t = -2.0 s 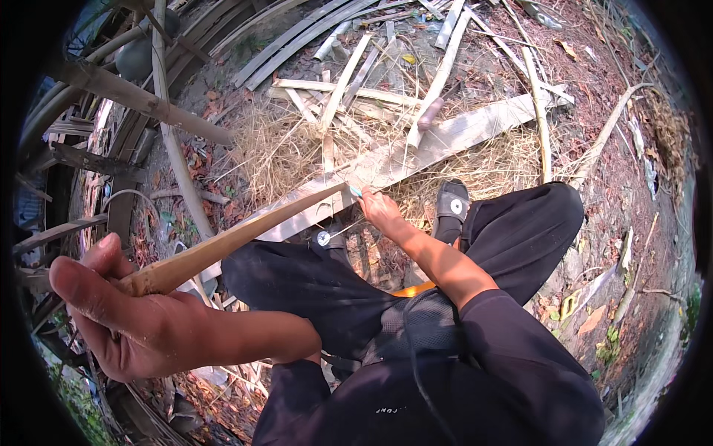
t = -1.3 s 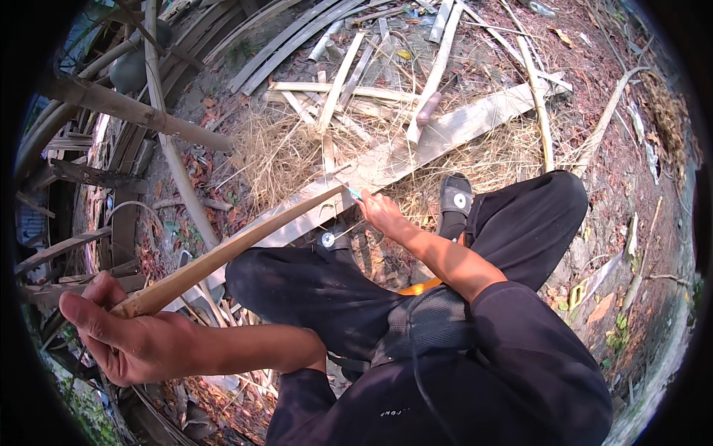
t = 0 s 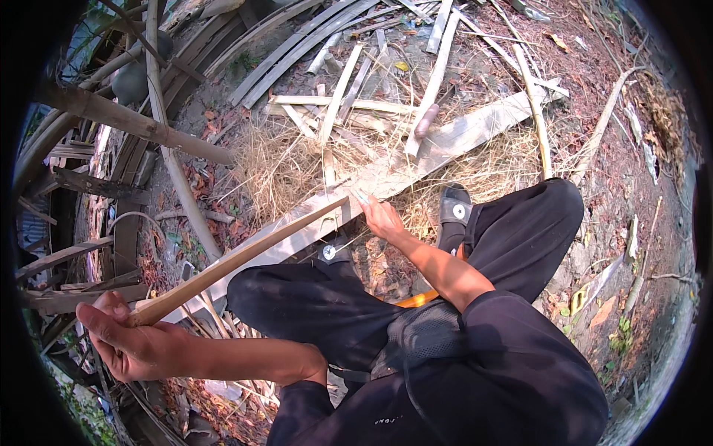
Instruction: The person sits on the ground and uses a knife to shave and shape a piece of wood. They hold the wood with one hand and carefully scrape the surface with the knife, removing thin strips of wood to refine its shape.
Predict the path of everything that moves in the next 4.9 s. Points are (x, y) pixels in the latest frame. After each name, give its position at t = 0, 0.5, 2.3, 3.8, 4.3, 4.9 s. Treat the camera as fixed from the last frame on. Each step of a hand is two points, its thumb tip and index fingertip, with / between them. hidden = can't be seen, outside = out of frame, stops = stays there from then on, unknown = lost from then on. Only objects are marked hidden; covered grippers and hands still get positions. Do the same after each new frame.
long bamboo strip: (245, 253) (250, 267) hidden hidden hidden (244, 258)
blue-handled knife: (359, 196) (363, 207) (358, 204) (357, 195) (362, 194) (327, 228)
left hand: (85, 308)/(109, 303) (93, 367)/(142, 356) unknown
right hand: (363, 205)/(369, 204) (366, 217)/(374, 211) (365, 212)/(370, 209) (361, 204)/(366, 199) (366, 203)/(371, 202) (339, 256)/(347, 246)

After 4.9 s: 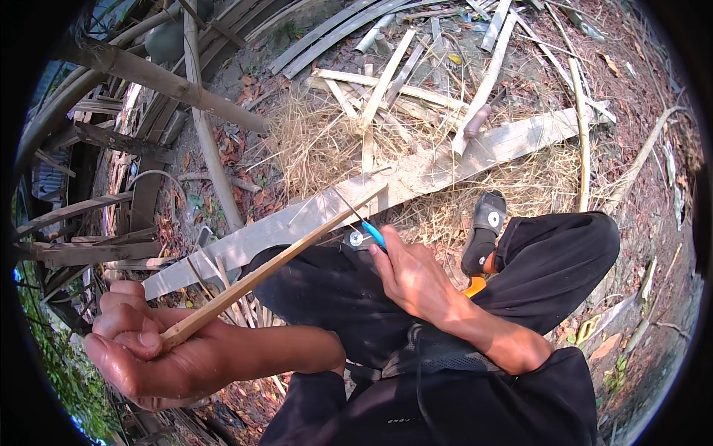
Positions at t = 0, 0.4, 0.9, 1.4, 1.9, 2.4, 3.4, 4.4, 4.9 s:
long bamboo strip: (278, 261) (298, 278) (278, 280) (286, 273) (294, 285) (294, 287) (299, 281) (288, 253) (278, 252)
blue-handled knife: (367, 225) (337, 271) (352, 240) (388, 220) (434, 218) (340, 272) (410, 229) (362, 224) (345, 229)
left hand: (88, 338)/(142, 350) (133, 397)/(186, 393) (93, 334)/(154, 347) (95, 339)/(139, 330) (102, 360)/(158, 342) (121, 397)/(187, 384) (117, 377)/(173, 364) (85, 339)/(121, 324) (82, 319)/(119, 316)
right hand: (375, 257)/(385, 248) (356, 291)/(373, 286) (372, 269)/(386, 258) (397, 250)/(409, 246) (427, 228)/(435, 229) (355, 293)/(370, 281) (417, 249)/(425, 245) (377, 244)/(387, 241) (361, 247)/(373, 241)

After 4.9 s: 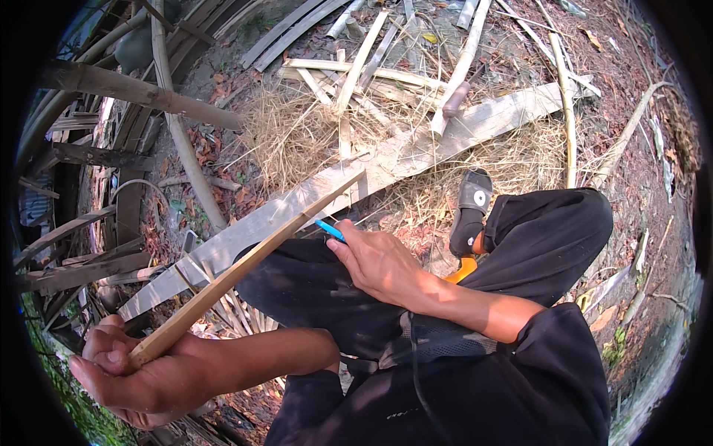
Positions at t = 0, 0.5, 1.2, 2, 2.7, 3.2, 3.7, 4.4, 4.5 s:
long bamboo strip: (250, 261) (247, 256) (260, 262) (255, 269) (256, 261) (259, 266) (272, 270) (267, 274) (259, 274)
blue-handled knife: (322, 224) (376, 196) (373, 196) (355, 189) (365, 182) (365, 181) (377, 180) (351, 209) (353, 199)
left hand: (74, 356)/(105, 347) (71, 354)/(103, 341) (83, 373)/(111, 353) (80, 361)/(117, 348) (81, 373)/(120, 364) (85, 372)/(121, 361) (101, 396)/(148, 393) (122, 413)/(161, 398) (116, 401)/(154, 388)
right hand: (341, 241)/(352, 234) (372, 208)/(382, 205) (374, 210)/(386, 209) (367, 204)/(378, 204) (371, 190)/(382, 191) (369, 197)/(378, 196) (379, 196)/(388, 189) (360, 221)/(369, 216) (365, 216)/(374, 211)

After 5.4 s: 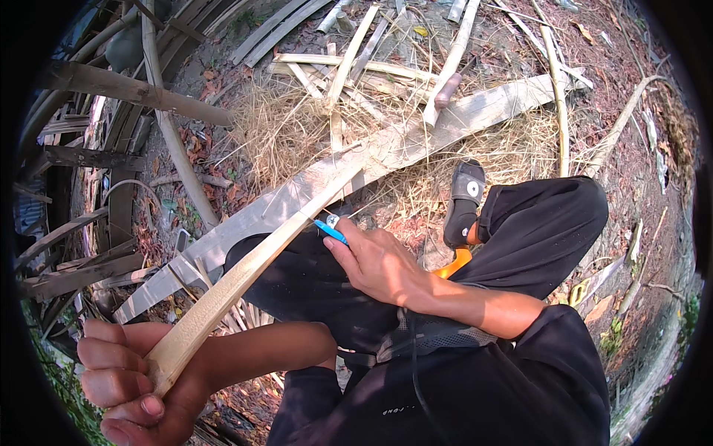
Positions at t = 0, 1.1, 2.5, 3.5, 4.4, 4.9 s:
long bamboo strip: (256, 263) (261, 268) (255, 286) (280, 288) (248, 310) (270, 291)
blue-handled knife: (320, 224) (330, 225) (371, 192) (369, 176) (418, 199) (341, 235)
left hand: (110, 412)/(154, 404) (121, 427)/(162, 409) (139, 437)/(174, 414) (131, 421)/(171, 402) (139, 429)/(167, 404) outside/(199, 424)
right hand: (334, 245)/(348, 239) (345, 241)/(354, 236) (380, 200)/(389, 198) (370, 187)/(379, 184) (426, 204)/(428, 205) (353, 248)/(359, 240)

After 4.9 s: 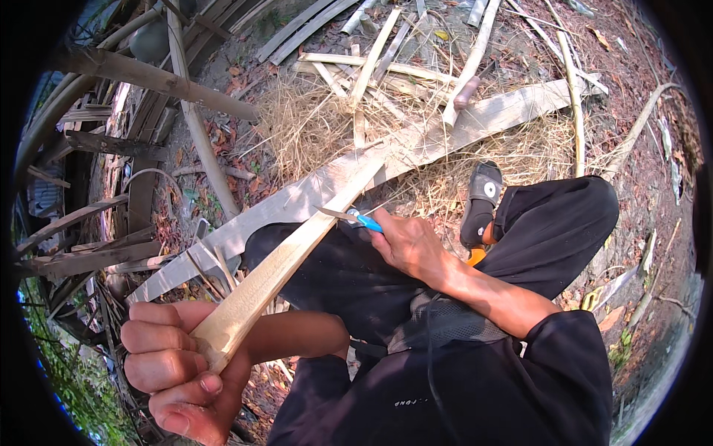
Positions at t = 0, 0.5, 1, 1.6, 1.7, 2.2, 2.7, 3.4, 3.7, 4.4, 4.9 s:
long bamboo strip: (292, 252) (272, 260) (277, 273) (265, 274) (253, 267) (275, 244) (275, 242) (248, 239) (253, 231) (260, 227) (250, 237)
blue-handled knife: (360, 220) (321, 217) (408, 202) (383, 208) (439, 213) (371, 212) (338, 228) (300, 224) (412, 187) (416, 193) (287, 260)
left hand: (175, 417)/(203, 383) (172, 392)/(199, 363) (201, 434)/(217, 383) (181, 425)/(208, 368) (165, 410)/(187, 363) (146, 390)/(185, 353) (109, 354)/(164, 348) (88, 307)/(111, 291) (79, 315)/(103, 292) (80, 322)/(110, 301) (79, 331)/(118, 314)
right hand: (371, 233)/(377, 226) (341, 244)/(355, 233) (410, 211)/(420, 209) (395, 231)/(402, 223) (441, 218)/(451, 218) (383, 234)/(395, 231) (355, 243)/(360, 231) (323, 251)/(336, 240) (415, 193)/(422, 195) (425, 203)/(428, 200) (323, 281)/(330, 264)

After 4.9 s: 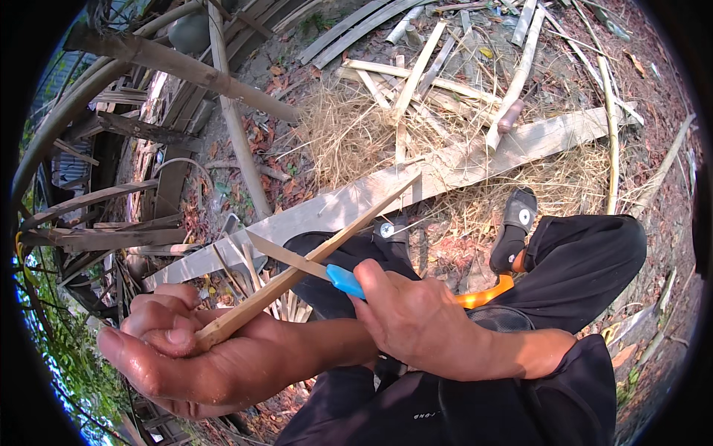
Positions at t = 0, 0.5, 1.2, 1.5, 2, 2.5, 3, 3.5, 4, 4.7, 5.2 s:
long bamboo strip: (312, 260) (332, 288) (418, 262) (429, 262) (378, 251) (365, 221) (355, 229) (326, 225) (339, 231) (354, 227) (327, 225)
blue-handled knife: (332, 274) (427, 197) (438, 185) (374, 231) (417, 193) (438, 196) (456, 200) (398, 199) (435, 194) (433, 185) (426, 180)
left hand: (109, 339)/(156, 323) (114, 342)/(196, 291) (136, 267)/(211, 251) (159, 227)/(225, 233) (123, 272)/(190, 254) (97, 228)/(165, 223) (88, 305)/(144, 274) (95, 281)/(121, 248) (101, 284)/(138, 252) (97, 262)/(144, 240) (100, 274)/(135, 256)
right hand: (366, 300)/(376, 284) (437, 243)/(448, 225) (443, 222)/(452, 219) (396, 289)/(412, 268) (428, 237)/(440, 233) (441, 220)/(452, 220) (456, 209)/(465, 208) (408, 216)/(416, 213) (437, 204)/(446, 200) (433, 190)/(438, 191) (430, 187)/(435, 189)

